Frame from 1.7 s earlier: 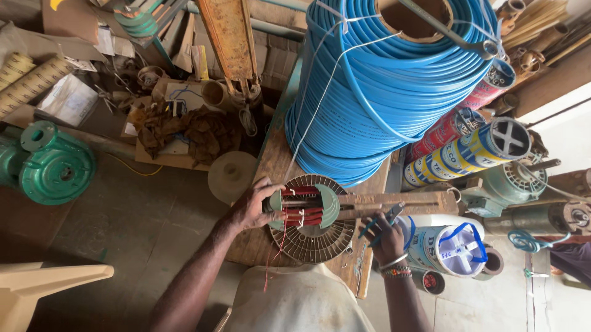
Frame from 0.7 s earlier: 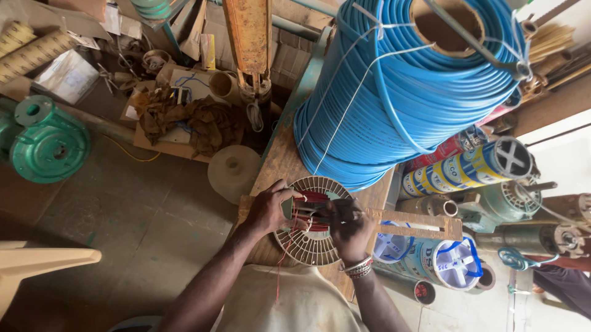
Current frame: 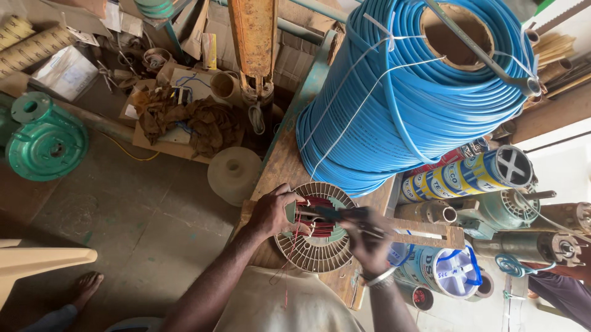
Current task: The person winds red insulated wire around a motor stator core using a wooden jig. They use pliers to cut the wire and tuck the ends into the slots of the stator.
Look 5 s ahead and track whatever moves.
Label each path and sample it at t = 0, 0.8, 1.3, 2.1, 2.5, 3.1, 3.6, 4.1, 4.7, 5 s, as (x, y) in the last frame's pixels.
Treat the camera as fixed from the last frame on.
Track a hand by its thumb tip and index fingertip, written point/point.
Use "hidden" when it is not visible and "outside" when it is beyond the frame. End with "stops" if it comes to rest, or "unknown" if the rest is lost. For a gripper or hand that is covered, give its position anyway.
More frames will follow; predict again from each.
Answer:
wooden winding jig with red wire coils: (328, 222) (332, 220) (337, 224) (342, 199) (347, 193) (348, 194) (348, 191) (353, 194) (354, 206) (351, 207)
blue-handled cutting pliers: (332, 215) (341, 216) (390, 240) (393, 210) (399, 207) (363, 243) (328, 240) (336, 241) stops
left hand: (307, 235)/(299, 201) (304, 237)/(299, 201) (285, 219)/(282, 189) (297, 218)/(302, 184) (306, 206)/(313, 172) (301, 207)/(305, 167) (307, 196)/(311, 180) (326, 204)/(329, 186) (322, 221)/(334, 211) (314, 228)/(326, 218)
right hand: (335, 219)/(341, 213) (377, 225)/(378, 221) (372, 248)/(382, 231) (379, 214)/(398, 201) (381, 209)/(404, 198) (350, 242)/(359, 230) (325, 227)/(330, 222) (338, 212)/(348, 198) (337, 226)/(345, 215) (345, 221)/(356, 210)

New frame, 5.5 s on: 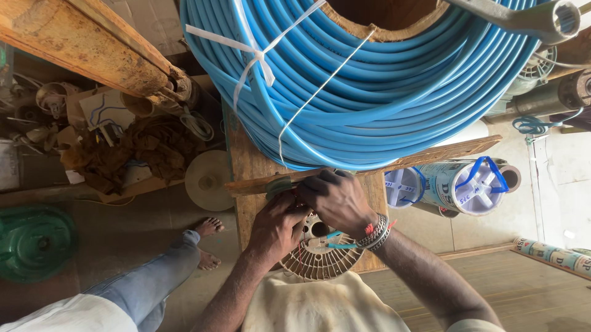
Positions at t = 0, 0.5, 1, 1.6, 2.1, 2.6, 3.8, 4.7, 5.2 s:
wooden winding jig with red wire coils: (325, 180) (318, 182) (320, 181) (326, 172) (321, 168) (325, 164) (336, 166) (331, 175) (331, 175)
short white tie wire: hidden hidden hidden hidden hidden hidden (312, 183) (321, 203) (302, 176)
left hand: (305, 218)/(312, 204) (309, 215)/(312, 201) (298, 185)/(297, 178) (281, 179)/(279, 175) (281, 173)/(283, 172) (287, 171)/(283, 170) (318, 178)/(325, 170) (319, 209)/(317, 203) (298, 176)/(296, 173)
right hand: (307, 196)/(299, 189) (323, 186)/(310, 178) (313, 191)/(308, 178) (323, 208)/(318, 186) (320, 207)/(317, 184) (322, 204)/(318, 186) (315, 202)/(323, 184) (328, 209)/(321, 202) (335, 214)/(340, 198)

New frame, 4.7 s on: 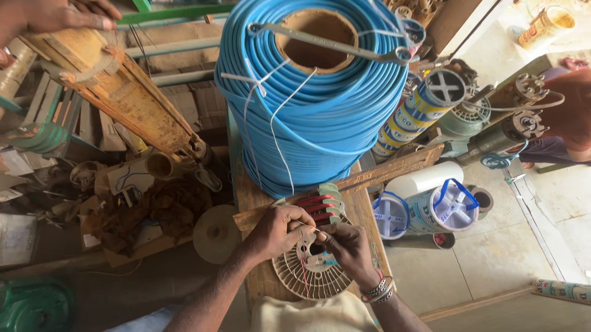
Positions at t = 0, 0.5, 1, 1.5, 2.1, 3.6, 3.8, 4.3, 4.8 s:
wooden winding jig with red wire coils: (319, 201) (319, 201) (317, 203) (316, 205) (317, 202) (320, 199) (307, 199) (311, 201) (317, 201)
short white tie wire: (314, 230) (297, 211) hidden hidden hidden hidden hidden (296, 211) hidden
left hand: (312, 230)/(309, 227) (294, 211)/(292, 209) (294, 213)/(289, 216) (298, 224)/(294, 228) (295, 216)/(301, 214) (293, 213)/(290, 205) (300, 216)/(300, 205) (292, 211)/(290, 208) (295, 213)/(294, 212)
right hand: (321, 236)/(316, 232) (329, 243)/(331, 227) (307, 226)/(312, 215) (305, 227)/(310, 217) (300, 224)/(307, 220) (308, 221)/(307, 206) (304, 212)/(300, 202) (315, 214)/(316, 208) (311, 223)/(312, 213)

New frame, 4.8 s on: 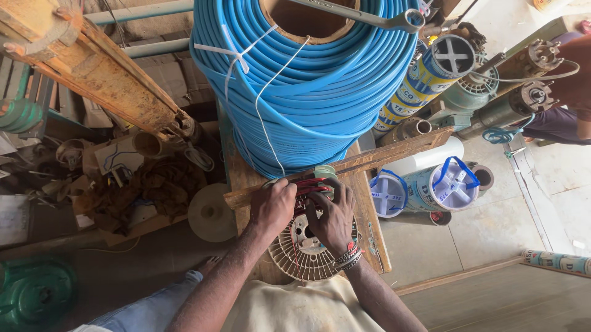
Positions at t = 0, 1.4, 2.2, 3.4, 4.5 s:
left hand: (292, 193)/(291, 191) (297, 193)/(299, 185) (289, 182)/(281, 184) (293, 201)/(290, 203) (294, 198)/(287, 202)

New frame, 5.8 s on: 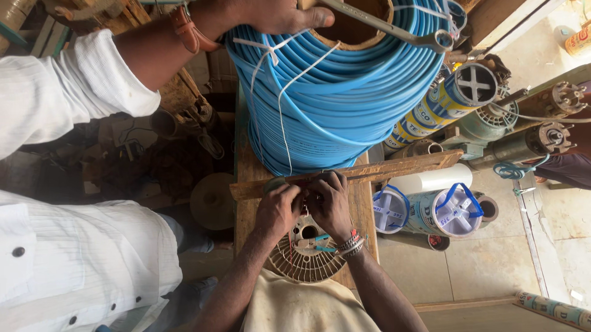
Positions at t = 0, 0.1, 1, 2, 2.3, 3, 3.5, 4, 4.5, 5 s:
wooden winding jig with red wire coils: (316, 183) (316, 183) (314, 182) (316, 183) (315, 184) (315, 186) (311, 192) (328, 196) (323, 197) (323, 196)
blue-handled cutting pliers: (319, 243) (319, 243) (319, 243) (319, 243) (319, 243) (319, 243) (319, 243) (319, 243) (327, 253) (314, 234)
short white tie wire: hidden hidden hidden hidden hidden hidden (301, 202) (313, 197) (306, 203) (302, 199)
left hand: (299, 200)/(298, 193) (297, 196)/(296, 193) (292, 193)/(292, 192) (296, 194)/(294, 189) (296, 198)/(294, 194) (298, 200)/(296, 195) (294, 199)/(286, 202) (310, 203)/(309, 196) (302, 205)/(309, 196) (294, 202)/(290, 200)
right hand: (310, 193)/(308, 186) (310, 190)/(310, 184) (306, 202)/(304, 192) (306, 197)/(303, 189) (308, 197)/(304, 190) (304, 205)/(304, 193) (316, 196)/(318, 194) (371, 243)/(372, 235) (337, 269)/(329, 254) (325, 281)/(306, 248)

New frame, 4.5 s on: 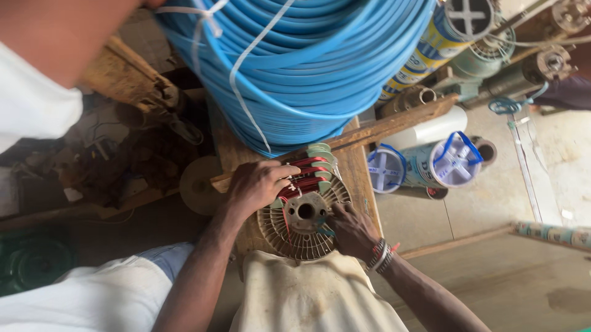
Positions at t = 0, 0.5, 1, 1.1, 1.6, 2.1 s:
blue-handled cutting pliers: (323, 226) (306, 214) (293, 206) (294, 205) (373, 198) (357, 204)
left hand: (290, 180)/(296, 169) (281, 178)/(277, 177) (283, 178)/(276, 176) (285, 178)/(278, 177) (252, 157)/(249, 150) (281, 164)/(287, 158)
right hand: (336, 236)/(327, 222) (325, 253)/(301, 222) (313, 243)/(284, 218) (311, 243)/(290, 224) (363, 222)/(363, 214) (353, 224)/(358, 203)

